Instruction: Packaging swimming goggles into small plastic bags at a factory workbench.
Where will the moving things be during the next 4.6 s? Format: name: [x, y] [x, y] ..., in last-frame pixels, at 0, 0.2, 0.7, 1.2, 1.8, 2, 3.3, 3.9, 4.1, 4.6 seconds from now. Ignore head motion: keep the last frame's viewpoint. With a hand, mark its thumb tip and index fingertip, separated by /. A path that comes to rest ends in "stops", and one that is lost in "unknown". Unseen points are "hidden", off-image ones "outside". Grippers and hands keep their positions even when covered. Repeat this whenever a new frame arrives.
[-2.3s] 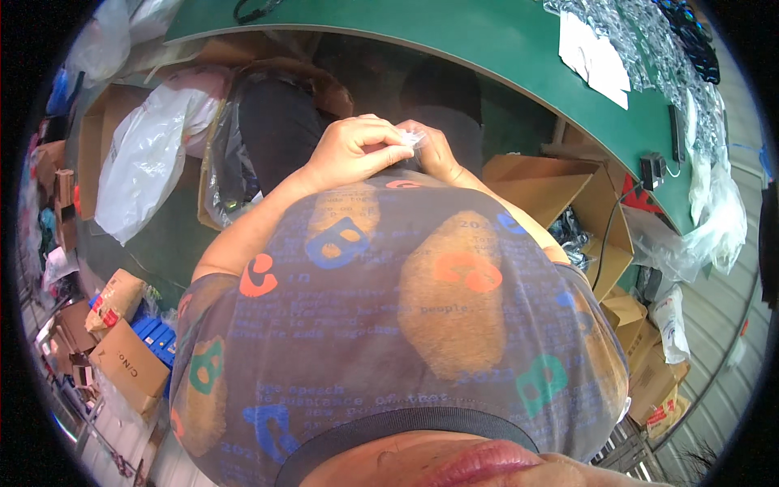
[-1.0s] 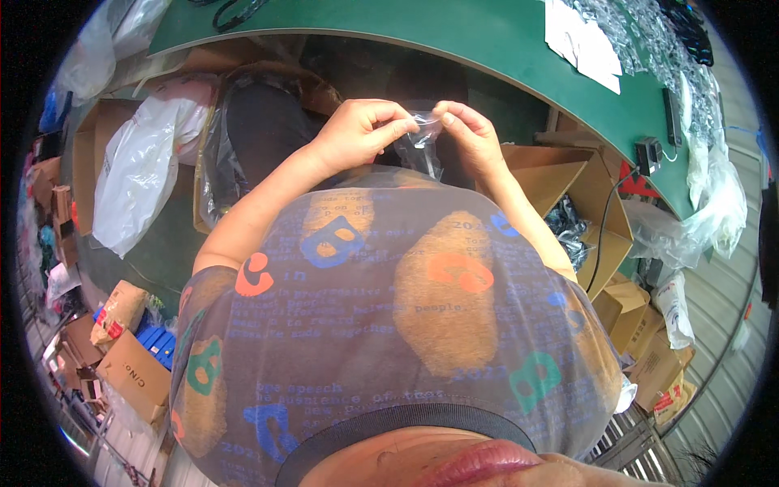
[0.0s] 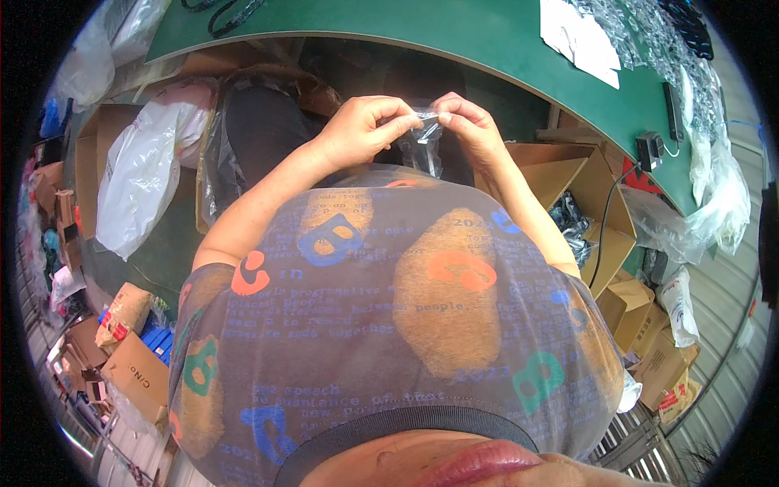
clear zip bag containing swimming goggles: [422, 142] [422, 142] [422, 142] [418, 151] [402, 151] [405, 148] [404, 135] stops
left hand: [411, 124]/[414, 127] [411, 123]/[413, 127] [413, 123]/[415, 125] [401, 148]/[399, 143] [382, 159]/[379, 150] [379, 149]/[376, 142] [407, 131]/[410, 98] [411, 132]/[413, 89] [408, 133]/[409, 89] [376, 127]/[376, 117]
right hand: [442, 119]/[436, 119] [438, 117]/[433, 119] [431, 121]/[426, 122] [420, 138]/[417, 138] [422, 165]/[418, 158] [424, 159]/[422, 154] [423, 125]/[421, 115] [416, 123]/[414, 115] [416, 122]/[413, 115] [410, 121]/[407, 115]

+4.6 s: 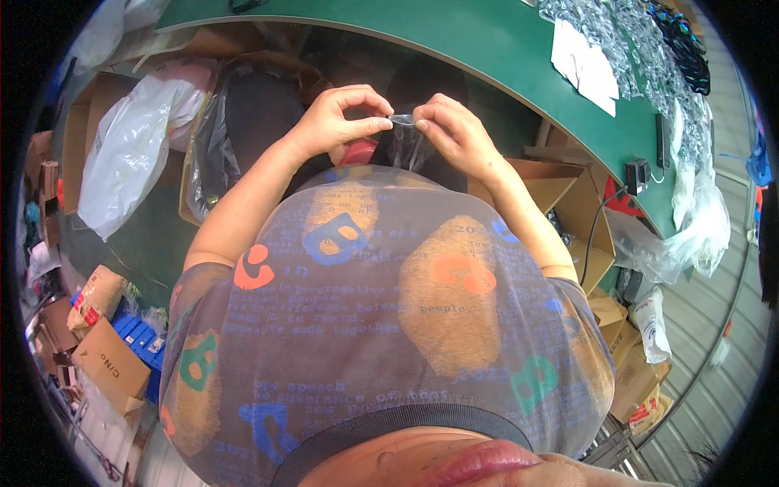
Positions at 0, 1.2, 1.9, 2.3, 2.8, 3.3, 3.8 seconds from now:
clear zip bag containing swimming goggles: [407, 139] [407, 141] [427, 152] [426, 149] [414, 142] [404, 139] [403, 137]
left hand: [385, 128]/[387, 117] [411, 132]/[415, 120] [414, 133]/[412, 132] [411, 128]/[409, 128] [391, 129]/[399, 114] [387, 135]/[390, 127] [376, 125]/[386, 104]
right hand: [420, 126]/[417, 119] [426, 132]/[425, 117] [437, 136]/[433, 126] [437, 139]/[436, 127] [427, 137]/[423, 127] [413, 146]/[411, 136] [423, 140]/[420, 135]

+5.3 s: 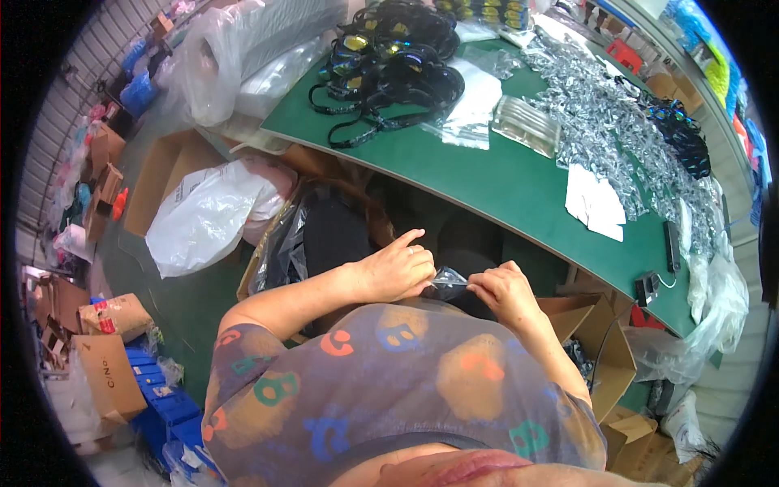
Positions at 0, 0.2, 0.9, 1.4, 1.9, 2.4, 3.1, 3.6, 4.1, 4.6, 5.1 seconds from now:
clear zip bag containing swimming goggles: [448, 285] [452, 289] [453, 313] [477, 306] [491, 315] [496, 320] [499, 317] [633, 356] [587, 432] hidden hidden
black swimming goggles with mirrored lenses: hidden hidden hidden hidden hidden hidden hidden hidden [416, 58] [468, 175] [395, 252]
left hand: [426, 285]/[426, 277] [430, 288]/[430, 280] [444, 309]/[448, 306] [464, 295]/[467, 294] [487, 309]/[492, 307] [476, 305]/[479, 303] [494, 308]/[492, 306] [518, 231]/[525, 221] [424, 72]/[424, 69] [430, 205]/[434, 202] [396, 251]/[406, 250]
right hand: [473, 289]/[474, 284] [480, 292]/[488, 290] [461, 323]/[463, 314] [490, 314]/[494, 310] [496, 321]/[501, 313] [513, 328]/[518, 320] [518, 324]/[523, 322] [664, 376]/[664, 387] [664, 405]/[662, 409] [482, 226]/[487, 192] [545, 131]/[546, 130]

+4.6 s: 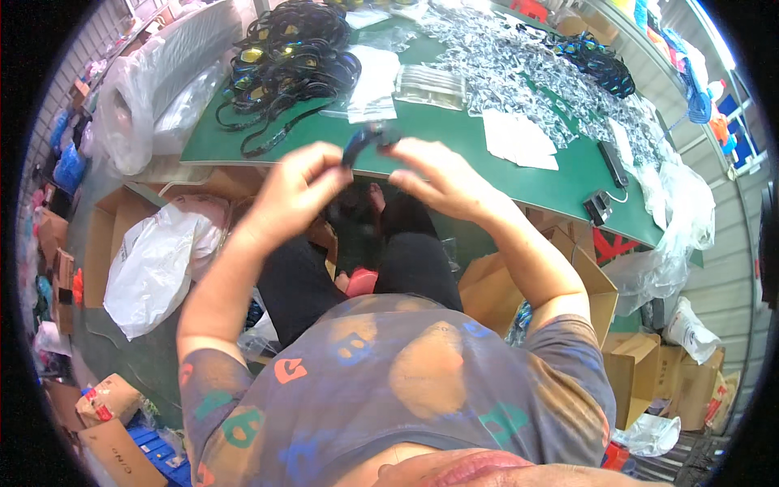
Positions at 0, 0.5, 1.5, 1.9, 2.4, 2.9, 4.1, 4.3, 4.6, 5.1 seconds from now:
black swimming goggles with mirrored lenses: [369, 139] [328, 242] [340, 218] [350, 224] [347, 242] [343, 240] [384, 232] [384, 230] [392, 232] [382, 240]
clear plastic goggle insert: hidden [440, 86] [338, 211] [350, 225] [346, 241] [343, 239] [384, 230] [384, 229] [391, 226] [382, 235]
small clear accessory packet: hidden hidden hidden hidden hidden [472, 136] [448, 156] [434, 176] [393, 245] [383, 241]
left hand: [341, 179]/[344, 176] [328, 239]/[338, 236] [338, 214]/[349, 211] [346, 230]/[344, 214] [349, 246]/[346, 247] [347, 243]/[353, 237] [391, 232]/[397, 231] [391, 226]/[399, 228] [386, 221]/[407, 232] [387, 242]/[399, 234]
right hand: [396, 182]/[392, 150] [447, 87]/[448, 86] [358, 229]/[352, 195] [356, 241]/[357, 195] [472, 113]/[476, 104] [483, 127]/[467, 114] [454, 167]/[456, 160] [442, 180]/[441, 172] [404, 246]/[396, 235] [545, 176]/[552, 166]

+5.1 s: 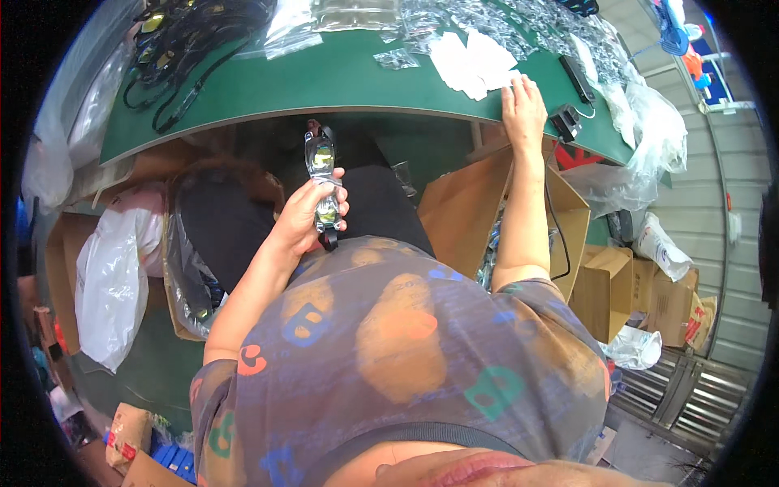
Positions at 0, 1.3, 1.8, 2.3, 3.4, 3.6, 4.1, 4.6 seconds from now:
black swimming goggles with mirrored lenses: [324, 184] [322, 201] [273, 179] [315, 182] [303, 230] [305, 239] [312, 177] [360, 170]
white paper slip: hidden [318, 171] [268, 159] [311, 172] [300, 234] [303, 235] [324, 172] [371, 155]
left hand: [330, 185]/[343, 172] [314, 185]/[330, 176] [272, 172]/[285, 153] [319, 188]/[322, 175] [300, 217]/[323, 222] [302, 213]/[329, 232] [321, 181]/[319, 169] [282, 86]/[253, 50]
right hand: [504, 90]/[512, 80] [341, 208]/[328, 199] [353, 182]/[332, 184] [316, 118]/[316, 100] [336, 210]/[294, 193] [330, 232]/[314, 214] [316, 211]/[311, 193] [347, 187]/[348, 182]

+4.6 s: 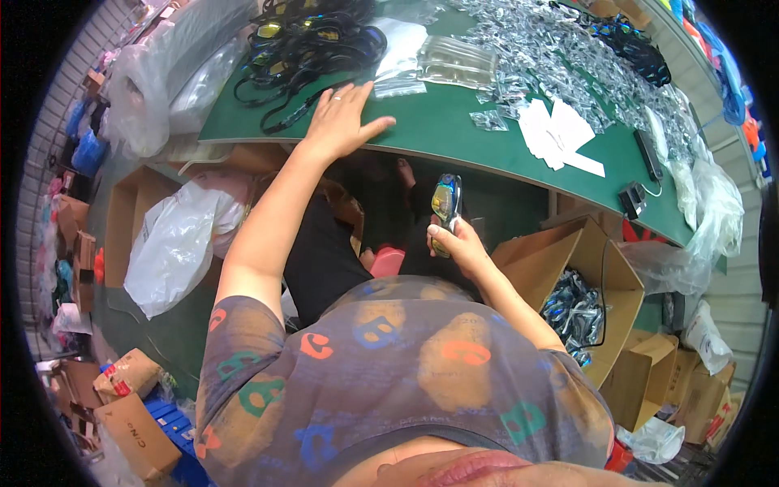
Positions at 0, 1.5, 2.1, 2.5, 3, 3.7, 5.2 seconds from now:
black swimming goggles with mirrored lenses: [444, 215] [428, 205] [416, 223] [427, 201] [400, 238] [411, 239] [412, 223]
white paper slip: [456, 205] [442, 200] [440, 197] [439, 196] hidden hidden hidden
clear zip bag: [397, 73] [406, 225] [396, 239] [393, 224] [387, 231] [377, 212] [387, 193]
left hand: [389, 123]/[366, 83] [401, 241]/[399, 235] [394, 235]/[388, 226] [378, 220]/[382, 214] [377, 222]/[374, 218] [381, 232]/[379, 229] [391, 232]/[391, 229]
right hand: [430, 228]/[431, 224] [405, 232]/[408, 218] [401, 248]/[401, 227] [411, 229]/[416, 218] [408, 258]/[415, 230] [414, 217]/[393, 238] [407, 243]/[409, 233]

